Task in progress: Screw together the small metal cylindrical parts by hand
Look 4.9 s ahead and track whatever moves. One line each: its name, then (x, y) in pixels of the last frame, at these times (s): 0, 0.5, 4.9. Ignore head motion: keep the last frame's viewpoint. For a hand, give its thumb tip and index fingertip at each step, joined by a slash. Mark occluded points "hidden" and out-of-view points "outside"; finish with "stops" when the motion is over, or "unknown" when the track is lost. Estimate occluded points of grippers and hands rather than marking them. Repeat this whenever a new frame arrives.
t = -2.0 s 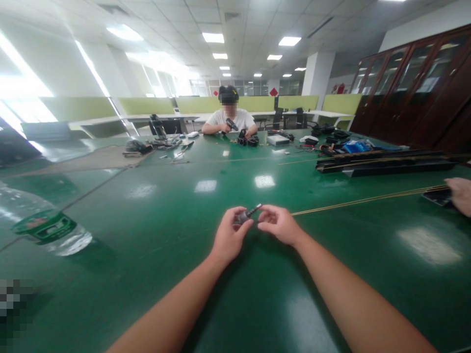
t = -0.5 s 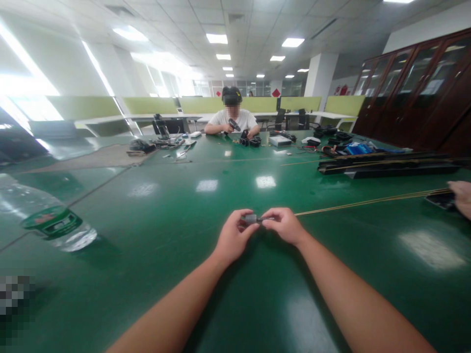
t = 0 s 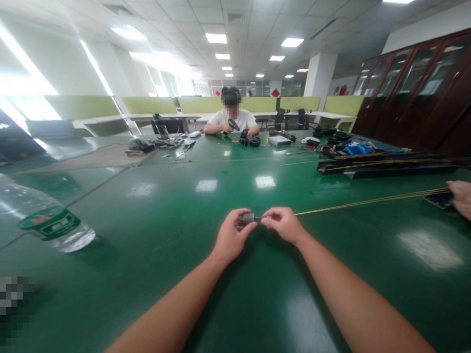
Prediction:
right hand: (262, 221)/(262, 221) (265, 218)/(265, 220) (257, 235)/(257, 234)

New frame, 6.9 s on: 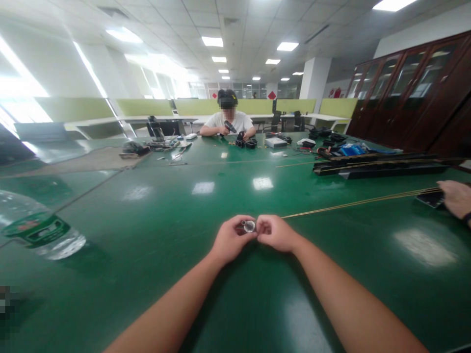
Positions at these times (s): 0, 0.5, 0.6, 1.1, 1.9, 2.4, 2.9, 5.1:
left hand: (256, 234)/(255, 222) (258, 233)/(256, 222) (258, 233)/(255, 221) (253, 231)/(250, 222) (255, 232)/(252, 221) (254, 233)/(252, 220) (254, 231)/(251, 218) (236, 256)/(243, 239)
right hand: (259, 239)/(259, 235) (258, 237)/(259, 235) (258, 236)/(257, 234) (260, 230)/(255, 220) (259, 231)/(255, 227) (259, 229)/(257, 227) (261, 227)/(260, 225) (257, 235)/(257, 232)

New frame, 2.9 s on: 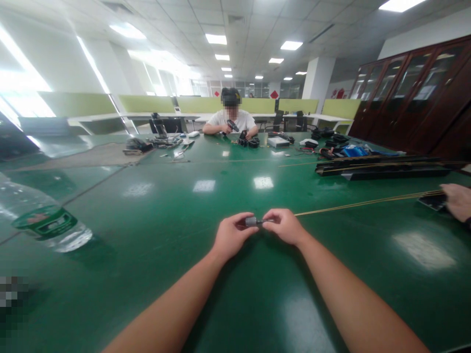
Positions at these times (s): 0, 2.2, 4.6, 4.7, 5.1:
small metal cylindrical part with shaft: hidden hidden hidden (156, 254) (253, 225)
left hand: (257, 229)/(254, 216) (240, 252)/(248, 236) unknown
right hand: (264, 225)/(263, 223) (260, 233)/(260, 230) (260, 235)/(258, 233) (260, 236)/(258, 233) (265, 235)/(265, 231)

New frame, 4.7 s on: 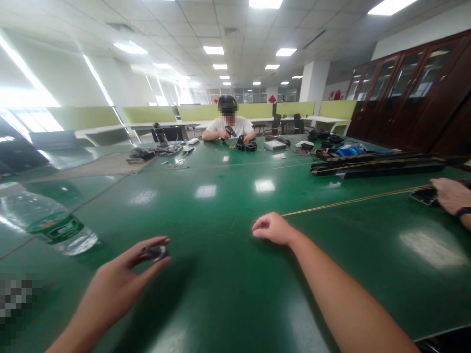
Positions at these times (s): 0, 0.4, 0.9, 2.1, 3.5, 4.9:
small metal cylindrical part with shaft: (155, 253) (248, 225) (247, 227) (243, 221) (247, 224) (247, 224)
left hand: (183, 254)/(180, 236) (255, 231)/(254, 219) (253, 233)/(253, 224) (250, 228)/(245, 214) (251, 228)/(251, 219) (251, 228)/(251, 218)
right hand: (254, 235)/(253, 233) (259, 234)/(259, 231) (260, 237)/(258, 235) (259, 230)/(259, 220) (256, 230)/(253, 225) (258, 228)/(256, 225)

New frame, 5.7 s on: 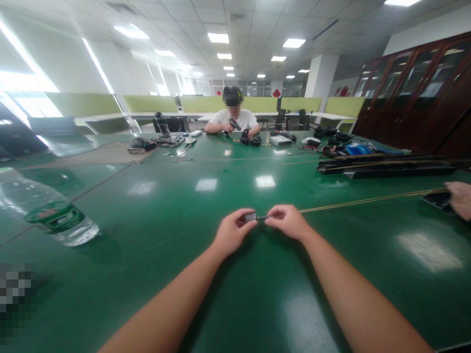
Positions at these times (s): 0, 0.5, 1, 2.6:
small metal cylindrical part with shaft: (251, 218) (249, 217) (228, 204) hidden
left hand: (256, 222)/(255, 212) (255, 221)/(254, 212) (229, 204)/(226, 208) (256, 233)/(263, 216)

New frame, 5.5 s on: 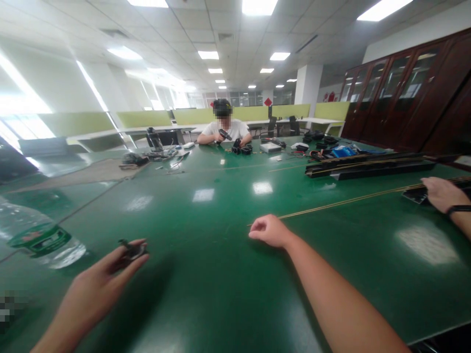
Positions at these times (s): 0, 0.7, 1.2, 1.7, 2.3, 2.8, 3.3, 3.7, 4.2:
small metal cylindrical part with shaft: (135, 251) (236, 226) (237, 220) (236, 221) (241, 226) stops
left hand: (161, 249)/(163, 239) (244, 231)/(237, 222) (246, 227)/(242, 219) (241, 226)/(237, 217) (245, 232)/(242, 219) stops
right hand: (251, 236)/(252, 235) (247, 241)/(246, 235) (249, 241)/(247, 236) (251, 233)/(248, 224) (251, 232)/(247, 221) (250, 231)/(246, 224) (250, 231)/(246, 228) stops

